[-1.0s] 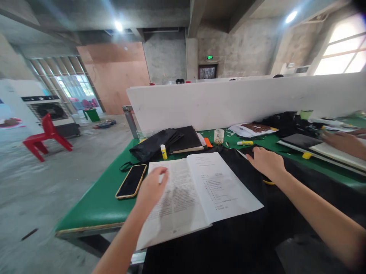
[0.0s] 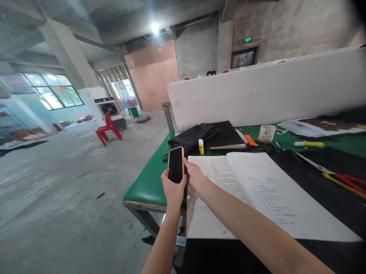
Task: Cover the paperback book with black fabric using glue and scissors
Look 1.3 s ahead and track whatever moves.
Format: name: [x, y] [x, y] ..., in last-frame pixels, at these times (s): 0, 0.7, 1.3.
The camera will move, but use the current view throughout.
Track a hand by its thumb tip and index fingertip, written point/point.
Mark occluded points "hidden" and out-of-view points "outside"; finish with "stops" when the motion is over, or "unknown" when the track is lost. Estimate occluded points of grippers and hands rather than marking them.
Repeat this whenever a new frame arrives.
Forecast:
right hand: [183, 158]/[180, 163] [182, 160]/[179, 160] [185, 156]/[187, 153]

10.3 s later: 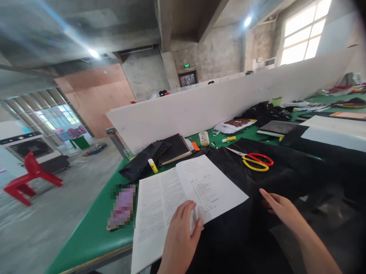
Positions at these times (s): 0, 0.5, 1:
black fabric cover piece: [232, 236] [232, 237] [237, 243]
left hand: [198, 220]/[198, 206] [197, 228]/[203, 207] [196, 229]/[201, 208]

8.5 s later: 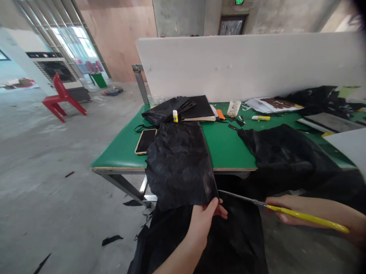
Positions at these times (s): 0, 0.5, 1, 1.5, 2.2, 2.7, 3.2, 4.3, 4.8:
red and yellow handled scissors: hidden hidden [258, 197] [256, 197] [244, 196] [241, 198] [236, 198] [225, 200] [216, 199]
left hand: [219, 197]/[222, 202] [221, 197]/[222, 204] [219, 198]/[223, 204] [221, 199]/[226, 208] [221, 202]/[228, 212] [218, 205]/[223, 213] [199, 203]/[201, 217] [202, 212]/[203, 232] [203, 218]/[203, 236]

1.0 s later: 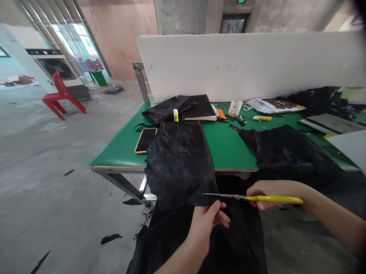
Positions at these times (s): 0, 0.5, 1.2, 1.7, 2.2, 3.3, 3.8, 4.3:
red and yellow handled scissors: [260, 199] [258, 198] [245, 197] [241, 199] [235, 200] [222, 203] [212, 202] [200, 211]
left hand: [220, 199]/[224, 206] [222, 201]/[227, 209] [223, 203]/[230, 214] [219, 207]/[224, 215] [199, 204]/[201, 219] [203, 213]/[204, 234] [204, 219]/[203, 238] [203, 224]/[203, 244]
right hand: [257, 211]/[258, 208] [261, 214]/[258, 205] [248, 212]/[240, 205] [241, 211]/[245, 208] unknown

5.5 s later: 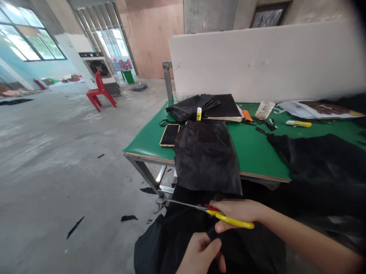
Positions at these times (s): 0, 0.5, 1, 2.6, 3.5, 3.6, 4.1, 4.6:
red and yellow handled scissors: [216, 214] [254, 232] [312, 171] [307, 155] stops
black fabric cover piece: [206, 158] [215, 158] [215, 158] [242, 155] [209, 156] [206, 156] [196, 159] [201, 154]
black fabric offcut strip: hidden hidden [137, 151] [156, 125] stops
right hand: [218, 236]/[214, 217] [257, 260]/[244, 232] [298, 170]/[306, 168] [289, 192]/[294, 197] [189, 182]/[186, 181] [186, 190]/[183, 183] [209, 160]/[206, 145] [203, 167]/[204, 149]

